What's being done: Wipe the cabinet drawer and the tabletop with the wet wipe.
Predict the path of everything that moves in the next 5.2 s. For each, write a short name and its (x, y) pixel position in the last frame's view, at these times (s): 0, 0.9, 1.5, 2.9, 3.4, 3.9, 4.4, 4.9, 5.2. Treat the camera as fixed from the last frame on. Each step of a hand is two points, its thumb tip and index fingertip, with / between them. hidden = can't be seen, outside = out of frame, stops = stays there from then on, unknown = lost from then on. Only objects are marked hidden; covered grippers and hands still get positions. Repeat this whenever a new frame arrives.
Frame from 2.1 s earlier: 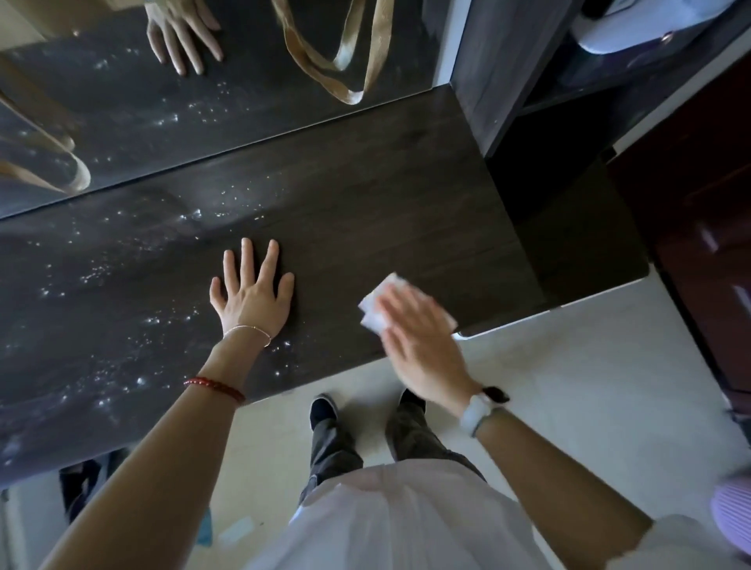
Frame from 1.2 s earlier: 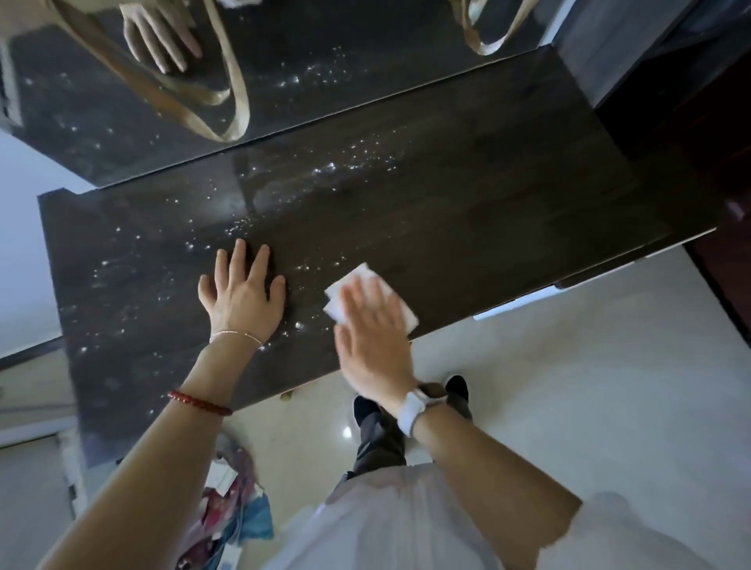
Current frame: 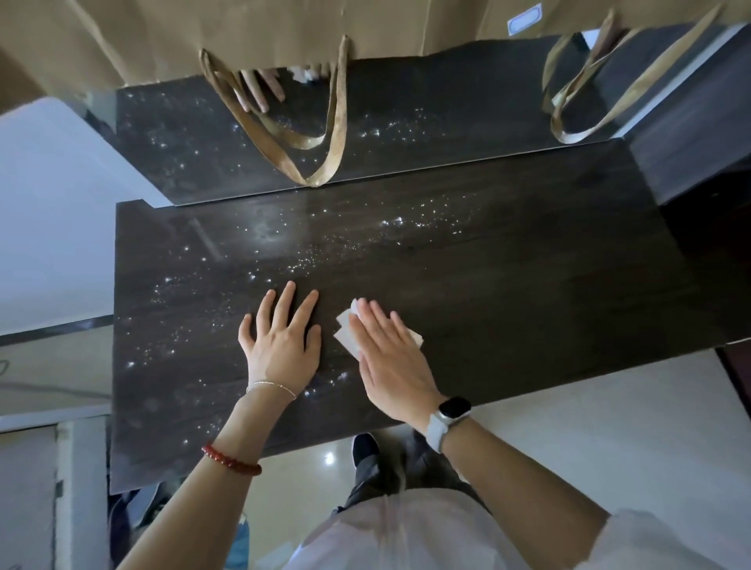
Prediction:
white wet wipe: (361, 330) (455, 196) (401, 213) (215, 217) (234, 218) (162, 276) (114, 310) (150, 379) (305, 259)
left hand: (316, 323)/(312, 288) (335, 269)/(311, 238) (340, 269)/(314, 241) (191, 287)/(186, 264) (140, 302)/(122, 270) (100, 321)/(110, 292) (65, 355)/(71, 323) (107, 337)/(111, 297) (139, 322)/(119, 288)
right hand: (365, 345)/(354, 306) (446, 205)/(458, 185) (396, 224)/(398, 199) (205, 246)/(198, 219) (205, 232)/(222, 202) (164, 312)/(162, 282) (125, 345)/(116, 321) (162, 424)/(139, 392) (298, 288)/(305, 262)

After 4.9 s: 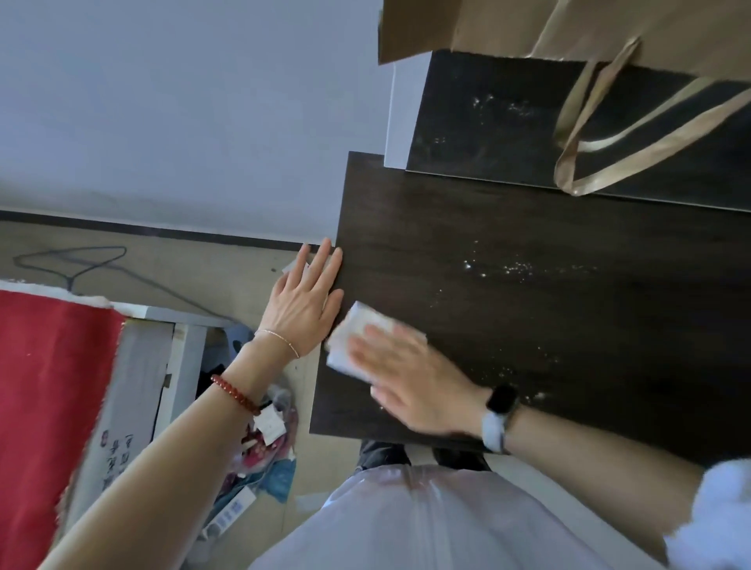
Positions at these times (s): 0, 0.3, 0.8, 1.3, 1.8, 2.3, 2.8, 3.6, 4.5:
white wet wipe: (364, 337) (531, 265) (526, 251) (481, 285) (667, 252) (360, 252) (428, 399) (612, 358) (555, 371)
left hand: (341, 287)/(335, 245) (360, 278)/(346, 239) (380, 284)/(357, 250) (377, 282)/(359, 245) (381, 289)/(356, 254) (360, 390)/(325, 351) (334, 406)/(314, 371) (365, 400)/(337, 367) (556, 393)/(542, 344)
right hand: (373, 386)/(349, 346) (522, 293)/(520, 265) (517, 278)/(516, 245) (471, 324)/(467, 290) (630, 257)/(658, 243) (359, 290)/(345, 254) (433, 447)/(422, 405) (586, 373)/(600, 348) (659, 419)/(674, 390)

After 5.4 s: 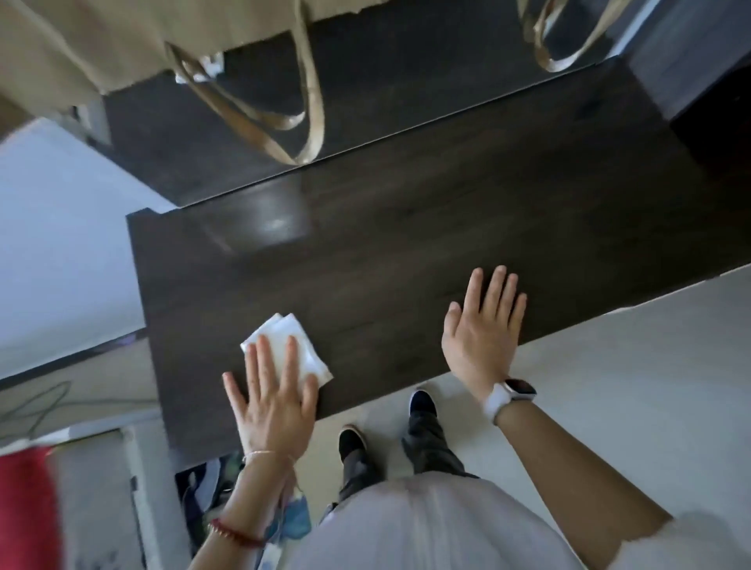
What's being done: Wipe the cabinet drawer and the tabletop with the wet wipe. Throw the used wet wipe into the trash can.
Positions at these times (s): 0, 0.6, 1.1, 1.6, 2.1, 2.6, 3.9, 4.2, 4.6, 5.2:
white wet wipe: (287, 350) (172, 321) (183, 429) (366, 327) (518, 221) (707, 182) (193, 442) (362, 414) outside outside
left hand: (305, 377)/(285, 338) (203, 333)/(184, 299) (220, 444)/(201, 403) (394, 350)/(371, 309) (535, 251)/(499, 222) (715, 216)/(712, 170) (222, 435)/(201, 409) (329, 401)/(334, 376) outside/(732, 400) outside
right hand: (458, 303)/(480, 276) (370, 330)/(400, 298) (374, 332)/(398, 297) (515, 308)/(509, 277) (640, 253)/(642, 222) (735, 272)/(736, 246) (441, 382)/(428, 347) (517, 406)/(504, 368) outside outside

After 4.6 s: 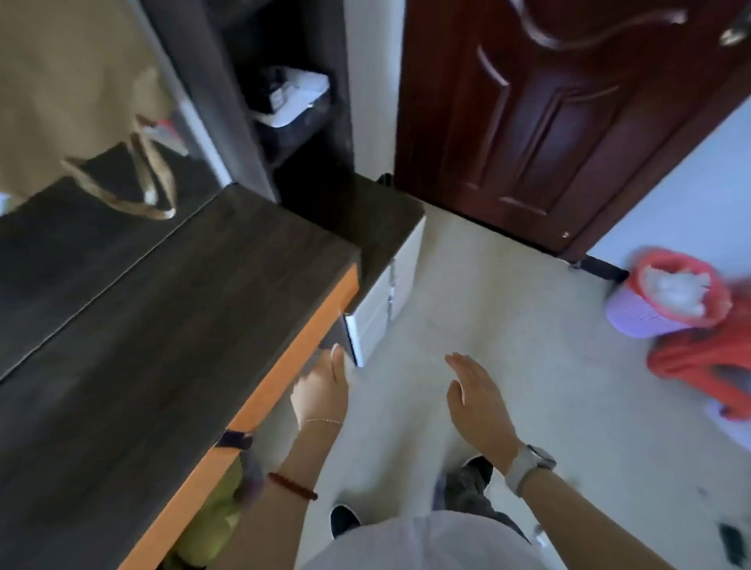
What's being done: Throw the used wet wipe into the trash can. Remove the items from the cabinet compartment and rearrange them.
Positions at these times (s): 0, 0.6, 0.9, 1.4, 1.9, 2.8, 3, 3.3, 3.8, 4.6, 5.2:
white wet wipe: (362, 422) (658, 260) (704, 212) (737, 232) (738, 223) hidden hidden hidden hidden hidden hidden
small clear bottle with black cap: hidden hidden hidden hidden hidden (289, 66) (289, 66) (289, 66) (291, 73) (293, 85) (309, 204)
flat clear plastic case: (287, 74) (287, 74) (287, 74) (287, 74) (287, 74) (287, 74) (287, 74) (287, 74) (280, 68) (313, 85) (343, 220)
left hand: (331, 338)/(332, 356) (654, 266)/(643, 267) (692, 221)/(693, 220) (714, 238)/(722, 231) (715, 219)/(713, 214) (464, 145)/(435, 131) (400, 174)/(372, 165) (336, 133)/(311, 124) (284, 83)/(254, 59) (301, 97)/(287, 87) (318, 210)/(302, 209)
right hand: (453, 378)/(446, 353) (725, 340)/(717, 330) outside/(747, 275) outside/(747, 261) outside/(749, 231) (549, 99)/(523, 107) (474, 119)/(453, 111) (386, 92)/(368, 85) (296, 92)/(298, 72) (330, 98)/(325, 81) (361, 214)/(348, 206)

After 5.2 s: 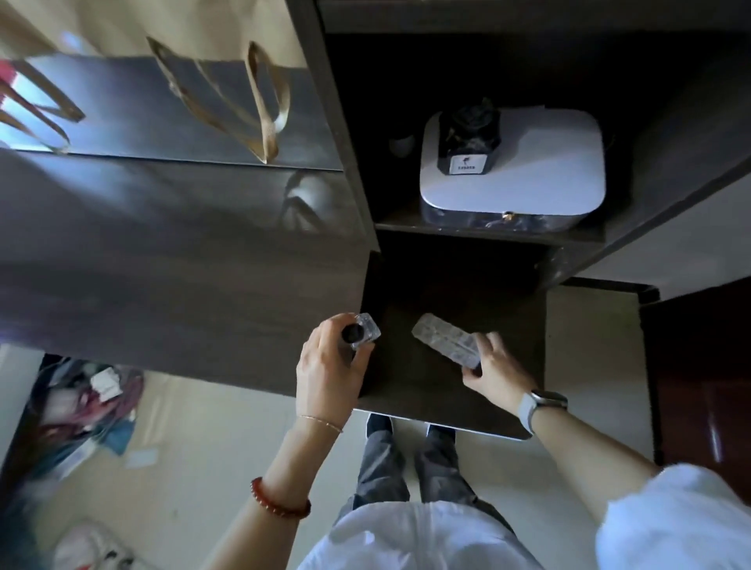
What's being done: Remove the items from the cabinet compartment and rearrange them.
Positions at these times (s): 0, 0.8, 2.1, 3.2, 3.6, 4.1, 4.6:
small clear bottle with black cap: (360, 331) (341, 341) (344, 193) stops
black ink bottle with white label: (468, 140) (468, 140) (468, 140) (442, 211) (288, 234) (313, 189) (316, 188)
left hand: (365, 344)/(353, 322) (351, 351)/(336, 332) (337, 211)/(334, 187) (455, 250)/(441, 184) (305, 262)/(284, 213) (322, 211)/(305, 169) (327, 222)/(306, 169)
right hand: (462, 368)/(471, 338) (465, 349)/(469, 320) (457, 251)/(474, 195) (513, 266)/(527, 198) (423, 252)/(439, 189) (432, 251)/(443, 185) (433, 252)/(443, 184)

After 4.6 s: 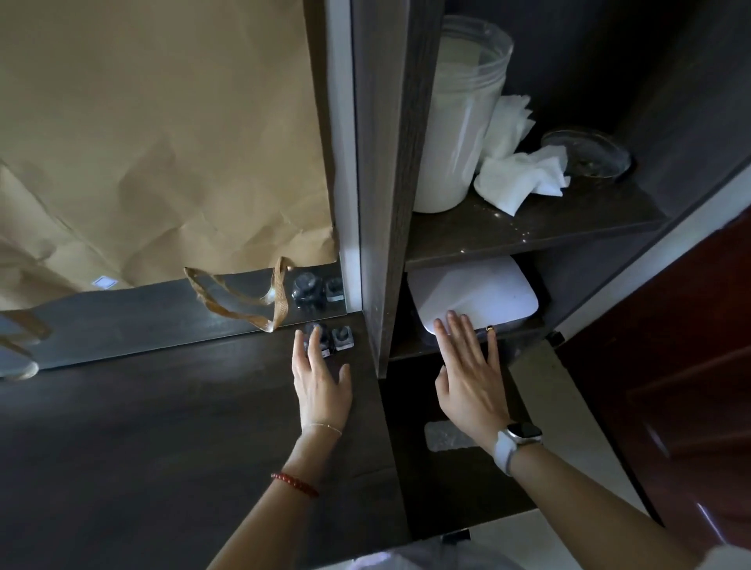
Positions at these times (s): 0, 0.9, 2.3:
storage box with white lid: (473, 295) (474, 295) (92, 558)
left hand: (344, 367)/(318, 329) (452, 318)/(407, 310) outside
right hand: (446, 368)/(439, 318) (515, 306)/(534, 289) outside/(176, 533)

